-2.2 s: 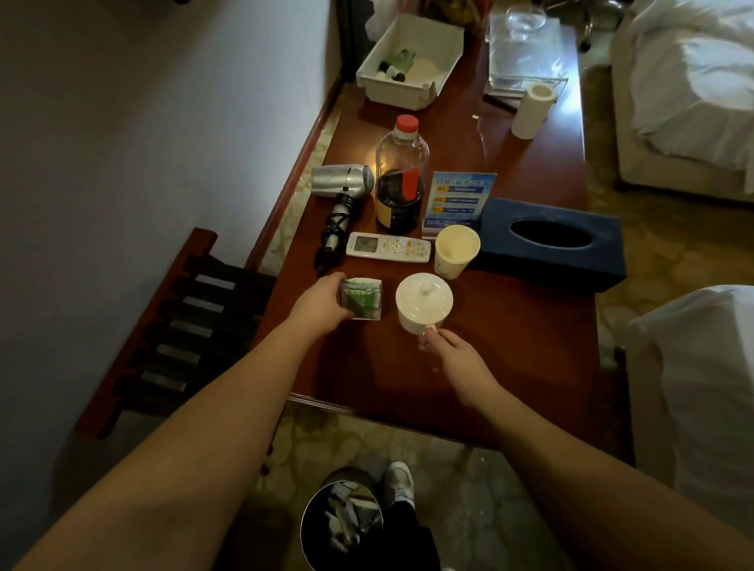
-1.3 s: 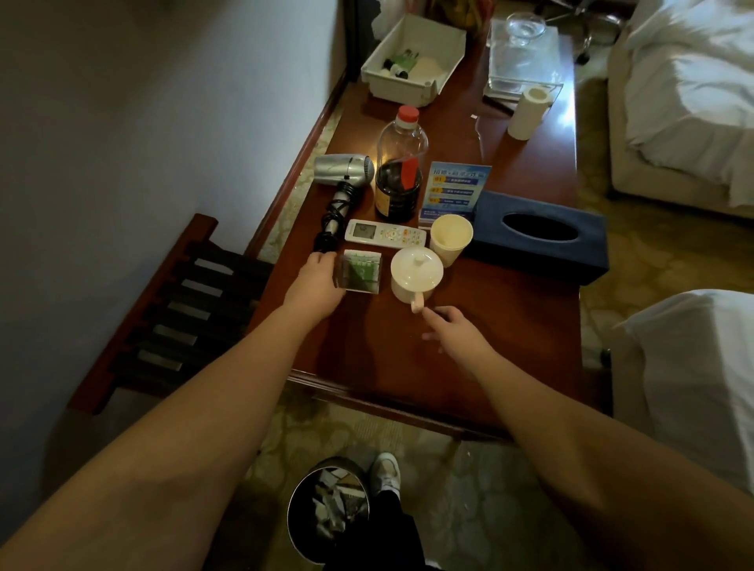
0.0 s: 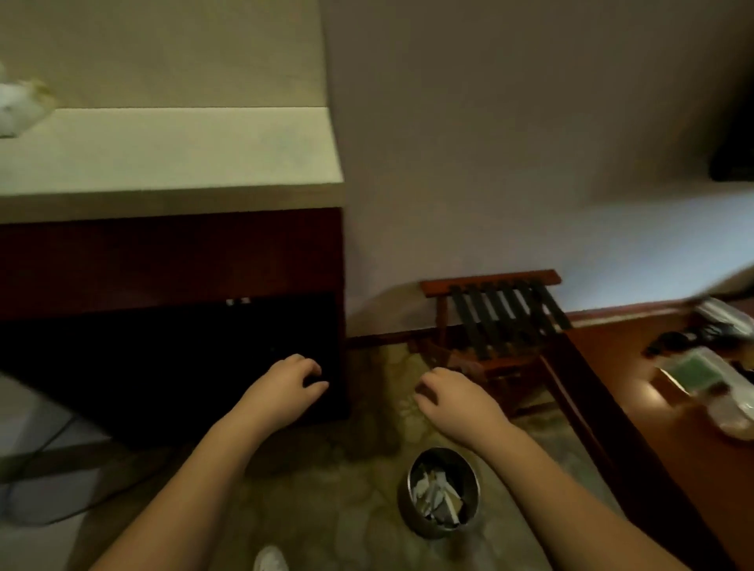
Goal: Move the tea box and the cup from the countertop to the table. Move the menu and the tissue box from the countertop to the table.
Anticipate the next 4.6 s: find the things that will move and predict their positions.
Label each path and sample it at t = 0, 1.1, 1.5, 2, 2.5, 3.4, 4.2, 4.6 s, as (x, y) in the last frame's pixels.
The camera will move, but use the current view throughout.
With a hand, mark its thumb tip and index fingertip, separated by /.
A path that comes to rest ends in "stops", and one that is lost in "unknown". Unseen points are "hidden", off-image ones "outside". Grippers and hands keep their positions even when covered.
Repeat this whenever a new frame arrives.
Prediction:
gray and orange menu: hidden outside outside outside outside outside (99, 260) (287, 315)
white soft tissue pack: (21, 106) (21, 106) (21, 106) (12, 118) (15, 114) (10, 95) (236, 255) (405, 339)
left hand: (329, 376)/(324, 362) outside outside outside outside outside (56, 293)/(47, 274) (237, 336)/(235, 316)
right hand: (410, 388)/(412, 382) outside outside/(9, 122) outside/(3, 114) outside outside (208, 267)/(249, 249) (402, 372)/(423, 346)

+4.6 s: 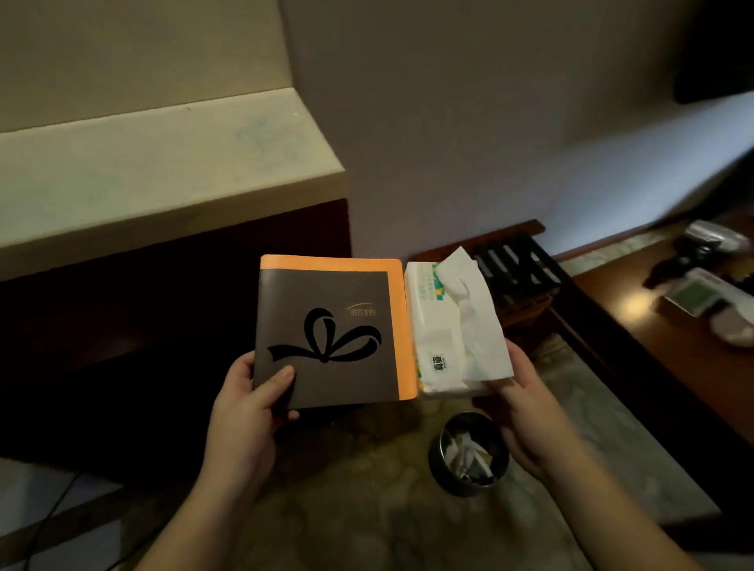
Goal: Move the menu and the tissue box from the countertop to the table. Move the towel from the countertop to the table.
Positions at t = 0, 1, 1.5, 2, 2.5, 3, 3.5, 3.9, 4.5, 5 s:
gray and orange menu: (336, 332) (740, 377) (683, 322) (641, 306) stops
white soft tissue pack: (455, 328) outside outside (703, 359) (702, 353) stops
left hand: (285, 366)/(276, 344) (691, 374)/(684, 355) (650, 314)/(645, 305) (615, 296)/(612, 289) (612, 297)/(594, 283) (607, 303)/(594, 298) (542, 361)/(537, 362) (420, 358)/(418, 357) outside outside
right hand: (470, 366)/(479, 333) outside outside (713, 376)/(726, 377) (708, 364)/(726, 370) (725, 402)/(721, 403) (653, 418)/(645, 419) (497, 371)/(491, 371) (96, 349)/(97, 346) outside

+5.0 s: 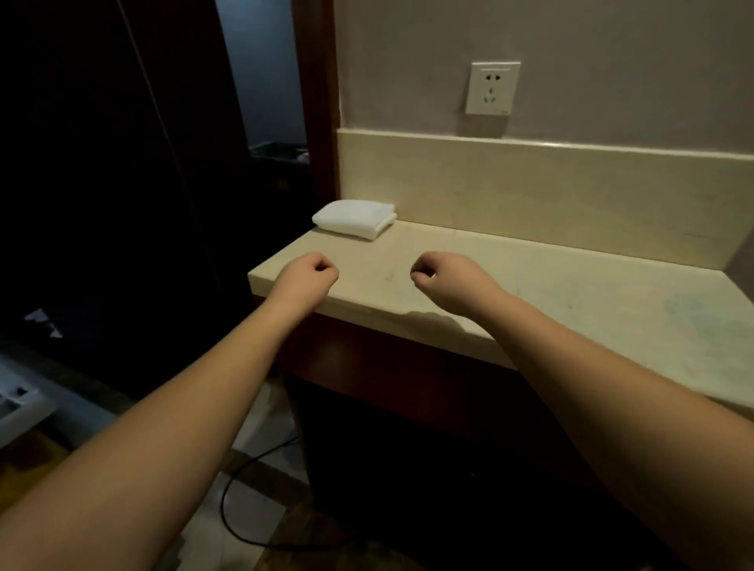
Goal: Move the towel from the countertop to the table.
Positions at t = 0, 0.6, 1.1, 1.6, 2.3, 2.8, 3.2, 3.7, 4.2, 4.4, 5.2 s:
folded white towel: (355, 218) (359, 214) (360, 217) (357, 222) (358, 212) (412, 390) (527, 492) outside hidden hidden hidden
left hand: (333, 269)/(336, 274) (329, 206)/(315, 206) (342, 218)/(323, 214) (349, 224)/(329, 229) (351, 235)/(327, 217) (382, 420)/(380, 379) (502, 536)/(480, 451) outside unknown
right hand: (416, 271)/(412, 276) (383, 206)/(397, 204) (371, 215)/(382, 214) (378, 215)/(381, 216) (384, 192)/(379, 205) (466, 392)/(459, 344) (588, 529)/(598, 453) outside unknown

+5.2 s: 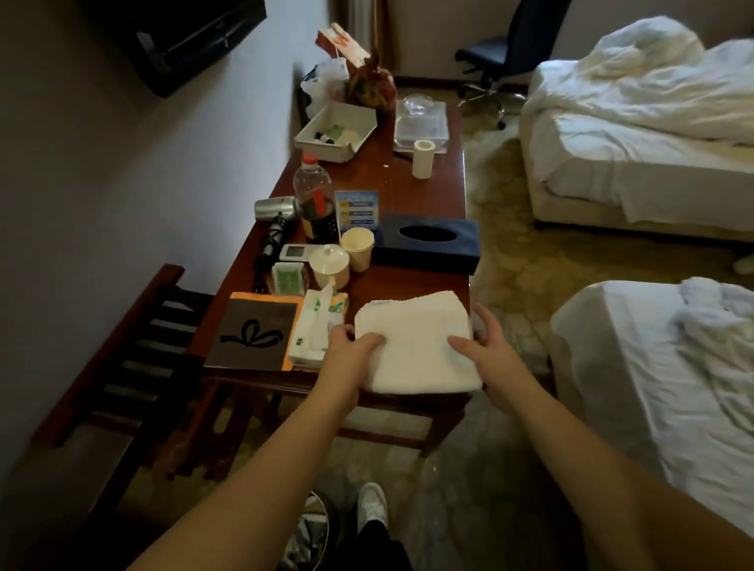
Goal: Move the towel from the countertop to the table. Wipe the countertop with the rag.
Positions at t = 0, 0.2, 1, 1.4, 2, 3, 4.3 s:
folded white towel: (416, 344) (414, 327) (412, 326) (413, 311) stops
brown rag: hidden hidden hidden hidden (96, 546) (114, 464) outside
left hand: (380, 334)/(363, 329) (383, 308)/(366, 303) (381, 310)/(367, 306) (367, 331)/(366, 329) (193, 544)/(195, 543) (153, 481)/(162, 480) outside/(47, 570)
right hand: (444, 331)/(472, 301) (432, 315)/(450, 285) (431, 314)/(444, 297) (432, 334)/(433, 326) (276, 480)/(273, 466) (170, 460)/(178, 452) outside

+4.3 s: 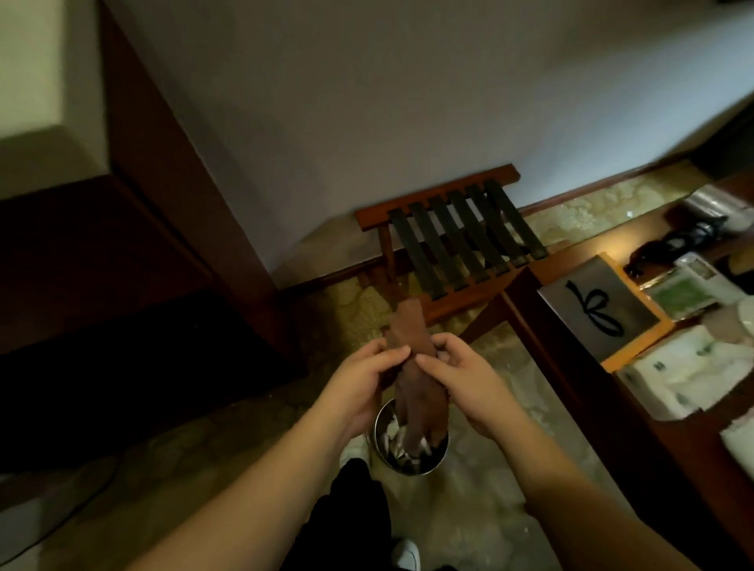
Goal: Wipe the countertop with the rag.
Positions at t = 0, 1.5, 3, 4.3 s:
brown rag: (416, 374) hidden outside outside

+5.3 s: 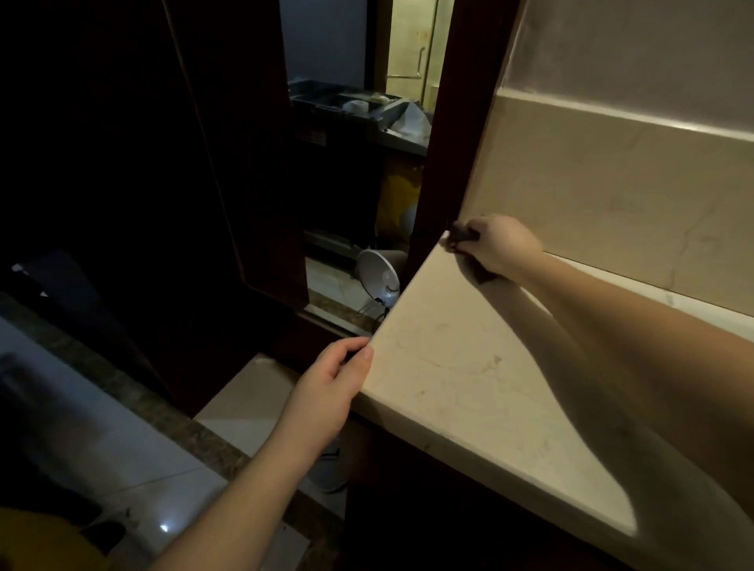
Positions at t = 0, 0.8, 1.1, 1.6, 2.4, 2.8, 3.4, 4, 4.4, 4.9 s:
brown rag: (464, 241) (442, 258) (459, 250) (428, 278) (399, 309) (361, 350) (413, 409) (451, 304) (459, 292) (464, 293)
left hand: (365, 345)/(373, 336) (360, 347)/(375, 338) (360, 346)/(376, 339) (360, 349)/(372, 337) (380, 403)/(367, 349) (368, 417)/(364, 369) (357, 351)/(371, 352) (382, 346)/(379, 332) stops
right hand: (462, 241)/(468, 242) (438, 256)/(446, 256) (459, 248)/(467, 250) (422, 272)/(428, 270) (394, 308)/(397, 306) (360, 353)/(363, 344) (412, 411)/(404, 406) (445, 307)/(450, 307) (452, 294)/(459, 292) (460, 294)/(468, 295)

